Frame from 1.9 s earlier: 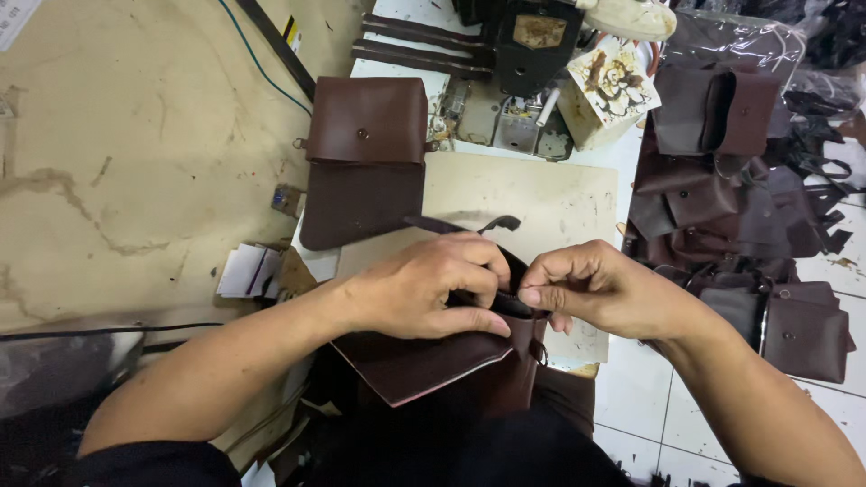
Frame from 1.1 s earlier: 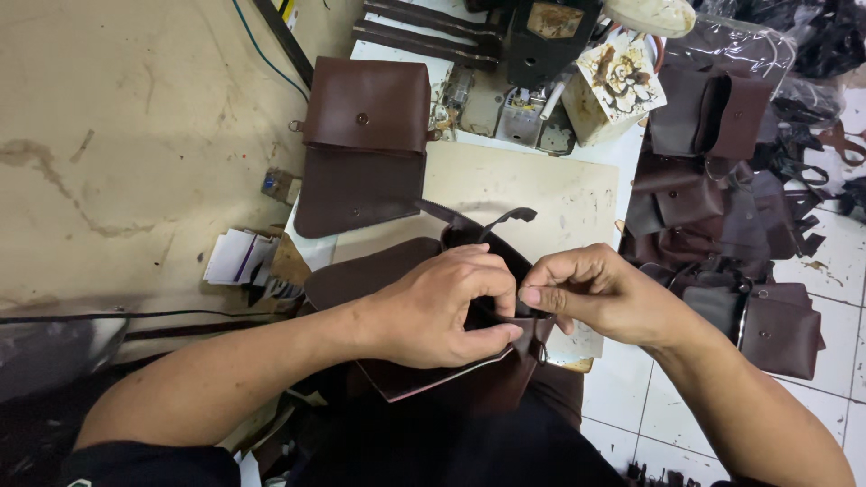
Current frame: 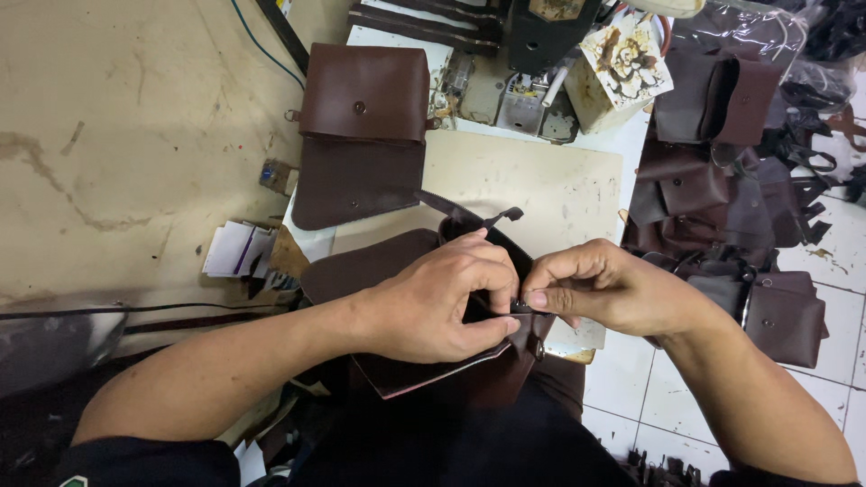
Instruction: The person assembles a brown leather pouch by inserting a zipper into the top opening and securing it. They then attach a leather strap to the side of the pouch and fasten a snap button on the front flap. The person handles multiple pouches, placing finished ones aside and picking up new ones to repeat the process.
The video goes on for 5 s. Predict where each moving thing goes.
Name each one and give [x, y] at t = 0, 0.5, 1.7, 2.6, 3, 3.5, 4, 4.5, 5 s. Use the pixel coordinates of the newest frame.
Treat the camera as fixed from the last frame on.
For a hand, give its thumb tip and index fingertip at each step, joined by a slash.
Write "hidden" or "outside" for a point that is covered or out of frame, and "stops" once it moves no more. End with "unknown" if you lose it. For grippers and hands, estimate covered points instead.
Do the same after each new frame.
brown leather pouch with snap flap: [444, 331] [443, 333] [444, 335] [469, 320] [469, 321] [482, 327] [473, 346] [487, 332] [492, 329]
dark zipper strip: [521, 304] [520, 306] [529, 303] [559, 290] [560, 292] [566, 293] [568, 296] [570, 286] [574, 285]
left hand: [510, 325]/[492, 324] [509, 325]/[491, 324] [515, 322]/[499, 319] [549, 306]/[541, 302] [552, 309]/[544, 303] [551, 310]/[542, 304] [550, 314]/[547, 307] [563, 302]/[547, 301] [566, 298]/[552, 301]
right hand: [531, 301]/[524, 317] [532, 305]/[528, 321] [537, 313]/[539, 316] [572, 309]/[573, 312] [567, 310]/[570, 315] [584, 312]/[585, 310] [585, 314]/[591, 317] [596, 308]/[587, 300] [596, 304]/[591, 304]

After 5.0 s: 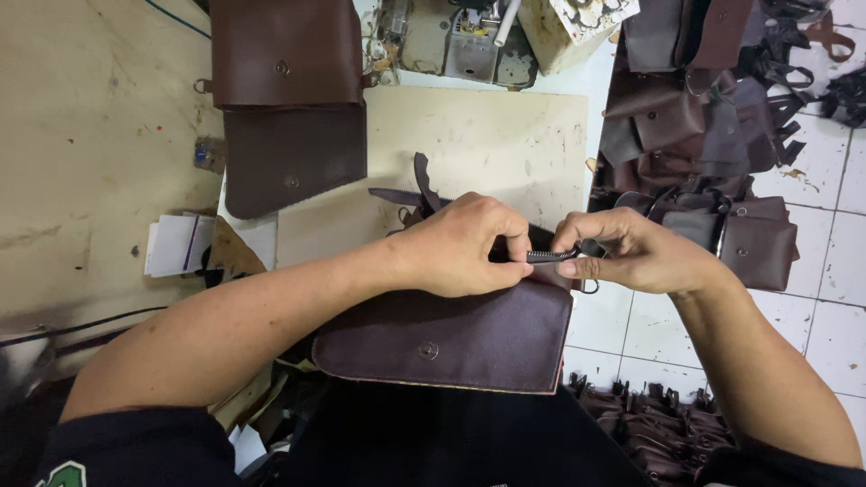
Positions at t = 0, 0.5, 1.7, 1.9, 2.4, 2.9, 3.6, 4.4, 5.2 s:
brown leather pouch with snap flap: [453, 311] [455, 314] [463, 308] [472, 302] [471, 305] [476, 296] [480, 286] stops
dark zipper strip: [539, 254] [539, 257] [531, 251] [529, 245] [524, 246] [515, 240] [514, 236] [503, 239] [496, 242]
left hand: [529, 270]/[515, 276] [516, 269]/[516, 275] [508, 264]/[504, 266] [501, 258]/[498, 264] [498, 257]/[493, 263] [489, 254]/[486, 255] [487, 244]/[488, 252] [480, 245]/[486, 251] [469, 251]/[476, 255]
right hand: [563, 272]/[558, 271] [559, 282]/[556, 276] [555, 273]/[556, 267] [556, 267]/[556, 257] [545, 268]/[548, 257] [538, 260]/[540, 252] [537, 250]/[536, 244] [521, 256]/[522, 248] [514, 257]/[513, 246]

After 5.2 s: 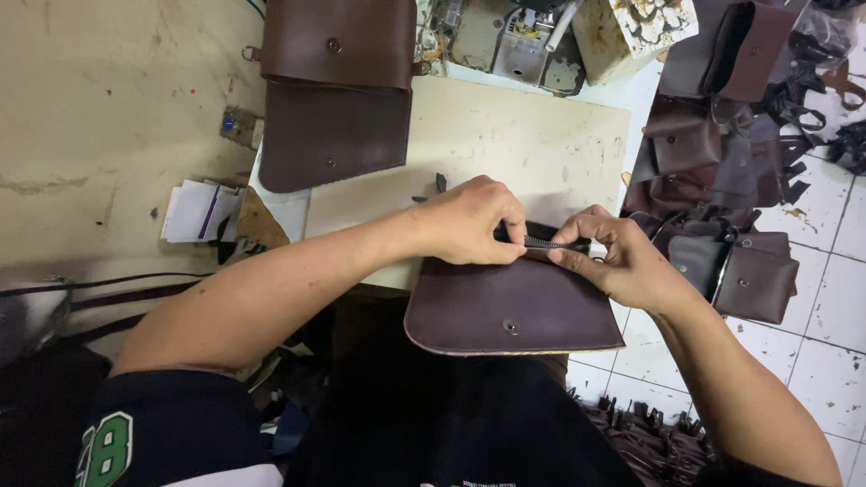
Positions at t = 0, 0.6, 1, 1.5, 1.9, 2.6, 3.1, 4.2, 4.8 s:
brown leather pouch with snap flap: [511, 287] [516, 295] [516, 288] [515, 289] [517, 285] [521, 286] [523, 286] [531, 296] [559, 321]
dark zipper strip: [536, 242] [533, 243] [527, 239] [520, 238] [517, 237] [512, 232] [514, 233] [513, 240] [522, 249]
left hand: [511, 247]/[516, 252] [516, 248]/[519, 253] [509, 243]/[510, 250] [499, 240]/[506, 246] [498, 242]/[502, 247] [490, 240]/[491, 241] [493, 242]/[495, 244] [495, 246]/[497, 245] [498, 259]/[494, 254]
right hand: [550, 259]/[549, 248] [539, 262]/[534, 252] [539, 252]/[535, 251] [534, 252]/[530, 247] [530, 252]/[525, 250] [528, 249]/[525, 250] [530, 249]/[529, 249] [526, 252]/[526, 254] [544, 266]/[541, 265]

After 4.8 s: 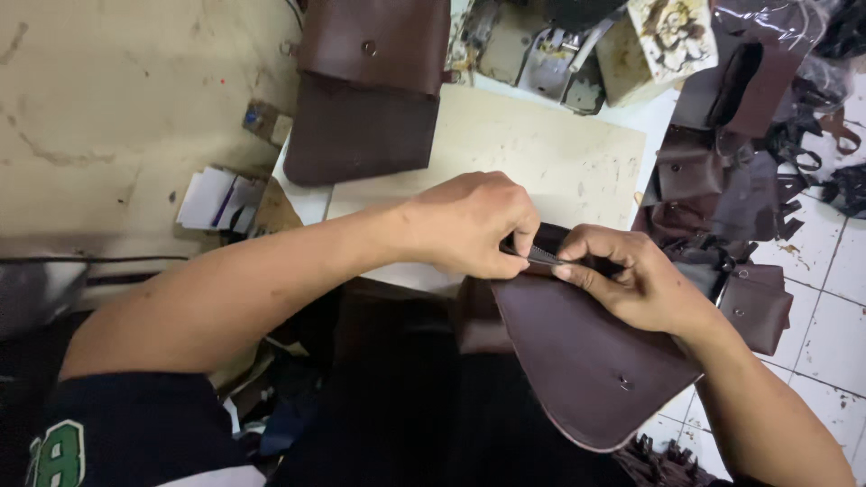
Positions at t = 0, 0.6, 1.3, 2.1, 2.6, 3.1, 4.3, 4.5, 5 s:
brown leather pouch with snap flap: [575, 327] [586, 337] [600, 352] [610, 368] [604, 366] [611, 369] [623, 376] stops
dark zipper strip: [543, 256] [560, 257] [563, 263] [577, 275] [572, 271] [580, 269] stops
left hand: [520, 263]/[515, 258] [539, 262]/[535, 262] [539, 269]/[530, 263] [558, 278]/[536, 280] [550, 285]/[551, 260] [547, 290]/[551, 272] [567, 287]/[560, 280] [571, 289]/[560, 281] [564, 281]/[557, 278]
right hand: [562, 273]/[559, 273] [572, 275]/[570, 273] [574, 285]/[576, 281] [567, 288]/[572, 287] [575, 286]/[577, 287] [589, 289]/[596, 298] [598, 296]/[600, 302] [598, 296]/[586, 298] [596, 294]/[591, 298]

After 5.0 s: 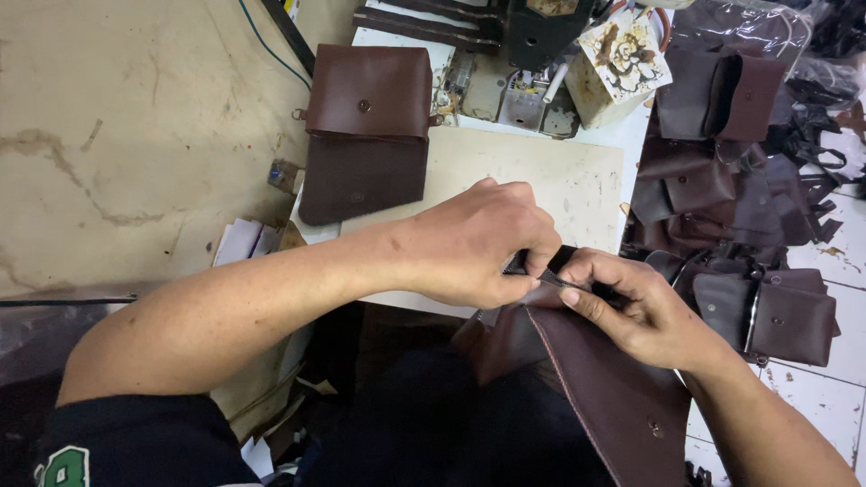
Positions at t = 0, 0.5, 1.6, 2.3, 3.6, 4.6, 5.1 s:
brown leather pouch with snap flap: [593, 365] [591, 366] [589, 371] [588, 373] [587, 359] [579, 353] [576, 356]
dark zipper strip: [551, 276] [553, 282] [550, 286] [543, 278] [551, 279] [532, 274] [531, 278]
left hand: [531, 283]/[522, 281] [539, 293]/[525, 288] [525, 300]/[525, 286] [528, 311]/[540, 281] [542, 282]/[537, 276] [514, 284]/[499, 282] [517, 285]/[521, 273]
right hand: [566, 295]/[565, 300] [558, 300]/[558, 302] [548, 305]/[552, 311] [558, 309]/[551, 301] [553, 300]/[550, 304] [545, 295]/[538, 289] [550, 304]/[537, 289]

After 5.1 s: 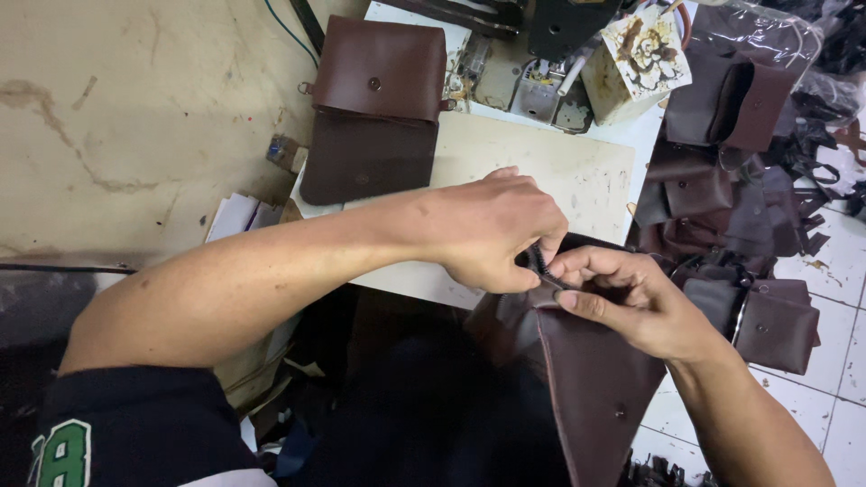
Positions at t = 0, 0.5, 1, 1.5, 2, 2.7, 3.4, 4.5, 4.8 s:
brown leather pouch with snap flap: [585, 352] [557, 347] [531, 326] [507, 312] [502, 306] [490, 288] [496, 287] [497, 312] [500, 319]
dark zipper strip: [543, 271] [525, 263] [519, 259] [521, 238] [517, 239] [570, 243] [582, 255] [498, 229] [473, 239]
left hand: [530, 276]/[534, 265] [518, 278]/[515, 268] [486, 263]/[483, 255] [442, 226]/[435, 232] [432, 220]/[434, 223] [559, 256]/[552, 246] [569, 269]/[559, 261] [456, 233]/[448, 229] [451, 236]/[447, 238]
right hand: [560, 298]/[548, 282] [524, 285]/[528, 284] [542, 292]/[551, 278] [590, 275]/[611, 268] [588, 272]/[596, 264] [594, 263]/[596, 260] [598, 269]/[599, 274] [504, 266]/[521, 220] [481, 231]/[492, 237]

